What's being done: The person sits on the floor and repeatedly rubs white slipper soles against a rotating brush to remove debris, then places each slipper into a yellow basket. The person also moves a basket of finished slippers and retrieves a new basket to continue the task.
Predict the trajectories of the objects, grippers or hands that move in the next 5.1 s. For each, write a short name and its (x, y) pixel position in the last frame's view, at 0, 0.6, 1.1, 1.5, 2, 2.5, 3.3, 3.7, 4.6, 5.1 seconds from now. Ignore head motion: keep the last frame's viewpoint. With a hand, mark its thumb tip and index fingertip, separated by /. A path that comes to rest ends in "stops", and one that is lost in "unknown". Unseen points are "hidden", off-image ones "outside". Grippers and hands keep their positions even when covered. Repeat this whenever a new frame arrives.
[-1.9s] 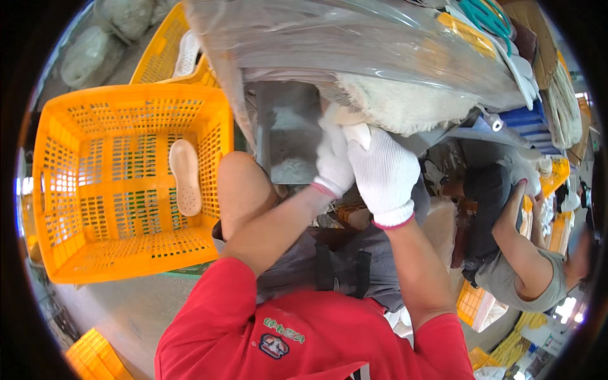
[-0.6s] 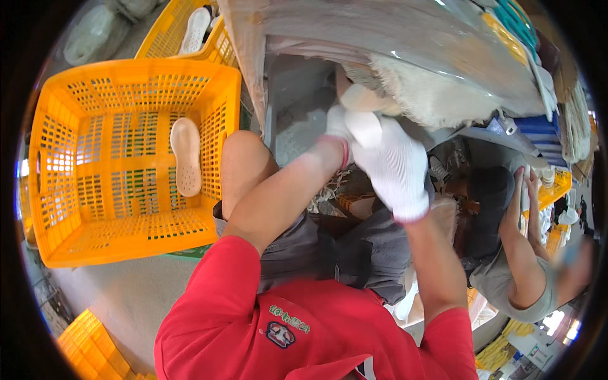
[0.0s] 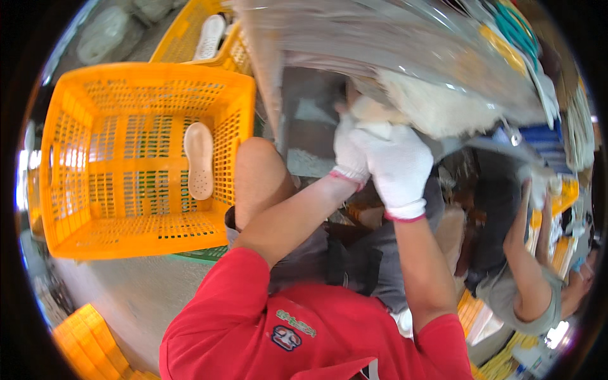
white slipper sole: (374, 129) (376, 168) (377, 185) (386, 164) hidden hidden hidden hidden hidden hidden
white slipper sole: (199, 161) (199, 161) (199, 161) (199, 161) (192, 156) (207, 181) (414, 137) (374, 161) (413, 126) (416, 159)
left hand: (346, 108)/(366, 107) (365, 123)/(384, 130) (347, 112)/(371, 116) (351, 105)/(370, 113) (198, 145)/(193, 156) (204, 194)/(204, 191) (376, 107)/(383, 107) (371, 155)/(357, 131) (379, 119)/(371, 113) (407, 131)/(405, 136)
right hand: (362, 148)/(368, 141) (365, 219)/(372, 177) (386, 219)/(393, 192) (398, 198)/(404, 177) (449, 251)/(452, 242) (383, 222)/(392, 186) (432, 160)/(437, 146) (422, 127)/(419, 125) (432, 135)/(449, 120) (419, 200)/(419, 163)

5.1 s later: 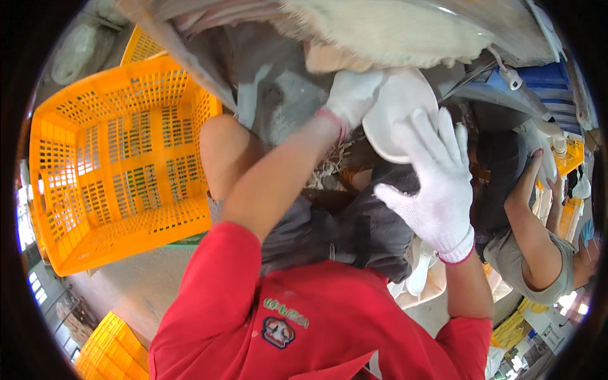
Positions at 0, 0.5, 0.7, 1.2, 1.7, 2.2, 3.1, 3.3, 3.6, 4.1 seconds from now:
white slipper sole: (399, 112) (351, 89) (346, 85) (350, 82) (350, 140) (357, 117) (360, 150) (357, 136) (359, 111) (369, 143)
left hand: (387, 83)/(386, 89) (328, 57)/(349, 51) (337, 52)/(350, 47) (359, 79)/(343, 76) (343, 47)/(365, 52) (317, 49)/(353, 55) (314, 75)/(351, 70) (344, 79)/(359, 81) (322, 50)/(348, 53) (315, 70)/(339, 67)
right hand: (406, 160)/(401, 116) (352, 124)/(348, 97) (353, 115)/(344, 86) (331, 93)/(337, 85) (328, 144)/(343, 103) (345, 151)/(361, 129) (334, 132)/(346, 91) (352, 192)/(363, 162) (357, 161)/(358, 149) (375, 187)/(376, 164)

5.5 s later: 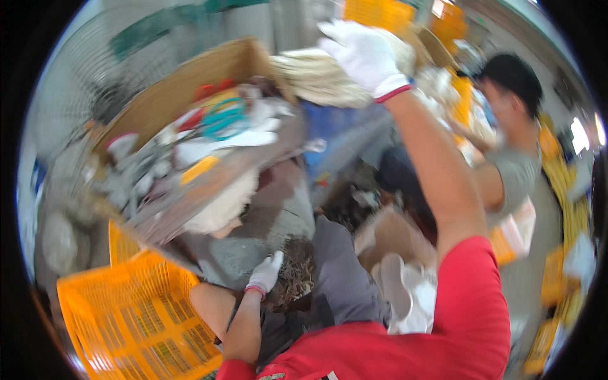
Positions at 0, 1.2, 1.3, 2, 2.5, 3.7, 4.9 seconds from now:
cloth-lined yellow basket of soles: (399, 271) (453, 343) (455, 344) (458, 367) (458, 367) outside outside
left hand: (278, 255)/(275, 260) (273, 289)/(279, 302) (274, 293)/(282, 305) (326, 329)/(311, 324) outside outside outside
right hand: (327, 50)/(326, 44) (395, 348)/(396, 345) (390, 344)/(390, 340) (286, 360)/(299, 345) outside outside outside

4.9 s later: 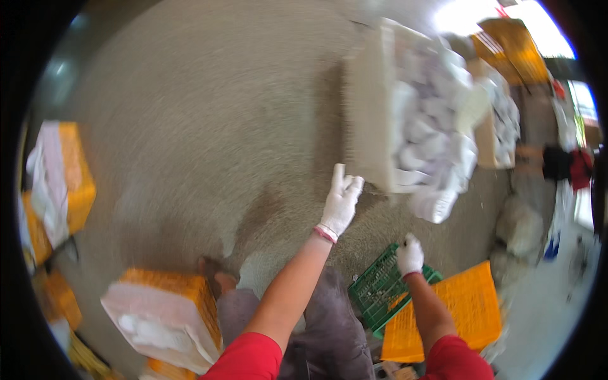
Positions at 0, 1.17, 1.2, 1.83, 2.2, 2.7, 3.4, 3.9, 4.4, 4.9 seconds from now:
cloth-lined yellow basket of soles: (163, 316) (147, 317) (142, 315) (69, 280) (51, 196) hidden hidden hidden hidden hidden
lined yellow basket of soles with buffing wheel: (60, 180) (62, 205) (62, 203) (78, 191) (77, 143) (79, 173) (58, 174) hidden hidden hidden
left hand: (359, 181)/(342, 168) (182, 292)/(183, 290) (174, 289)/(176, 286) (81, 205)/(93, 210) (79, 107)/(86, 106) (61, 73)/(70, 66) unknown
right hand: (401, 245)/(406, 235) (75, 217)/(71, 208) (76, 215)/(73, 206) (80, 105)/(78, 108) (46, 125)/(55, 124) (41, 187)/(49, 185) (30, 187)/(36, 186) unknown

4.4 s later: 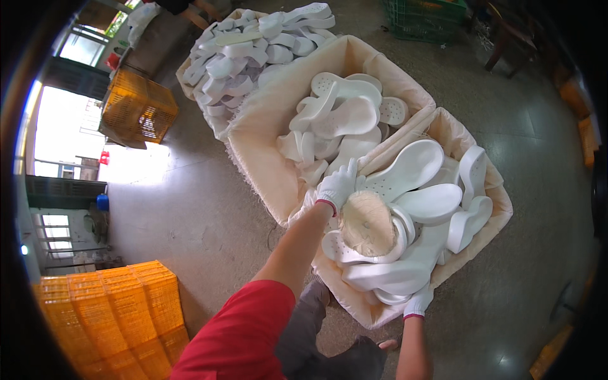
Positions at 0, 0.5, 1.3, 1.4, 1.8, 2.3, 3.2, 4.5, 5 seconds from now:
cloth-lined yellow basket of soles: (328, 128) (312, 116) (290, 94) stops
lined yellow basket of soles with buffing wheel: (410, 220) (405, 215) (385, 197) stops
left hand: (362, 177)/(353, 162) (344, 167)/(342, 154) (461, 195)/(449, 194) (488, 120)/(479, 121) outside outside unknown
right hand: (425, 280)/(421, 275) (401, 279)/(402, 282) (518, 363)/(518, 363) (514, 353)/(513, 352) (562, 235)/(560, 237) (579, 152)/(579, 158) (565, 212)/(567, 218) (517, 75)/(508, 75) (534, 325)/(522, 324)

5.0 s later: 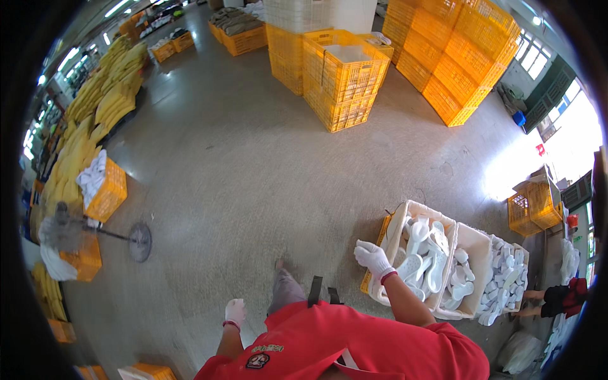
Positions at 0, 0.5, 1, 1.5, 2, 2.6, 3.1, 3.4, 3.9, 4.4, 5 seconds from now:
white cloth liner: (348, 54) (348, 54) (348, 54) (341, 57) (339, 53) (337, 54) (327, 55) (320, 65) (337, 64) (335, 48) (337, 45)
yellow basket of stacked soles: (380, 43) (380, 43) (380, 43) (380, 43) (380, 43) (380, 43) (380, 43) (380, 43) (375, 44) (390, 62) (413, 90)
left hand: (241, 301)/(243, 305) (299, 136)/(293, 136) (362, 60)/(360, 61) (358, 53)/(346, 52) (349, 43)/(343, 46) (367, 54)/(364, 62) (357, 58)/(353, 60) (353, 69)/(350, 68) (348, 62)/(342, 64) (356, 52)/(353, 54) (349, 45)/(345, 46)
right hand: (359, 251)/(357, 247) (381, 280)/(380, 285) (434, 143)/(433, 145) (436, 103)/(437, 105) (389, 45)/(389, 45) (376, 46)/(381, 46) (382, 43)/(384, 45) (384, 52)/(384, 55) (381, 55)/(381, 58) (406, 79)/(404, 80) (408, 119)/(412, 120)

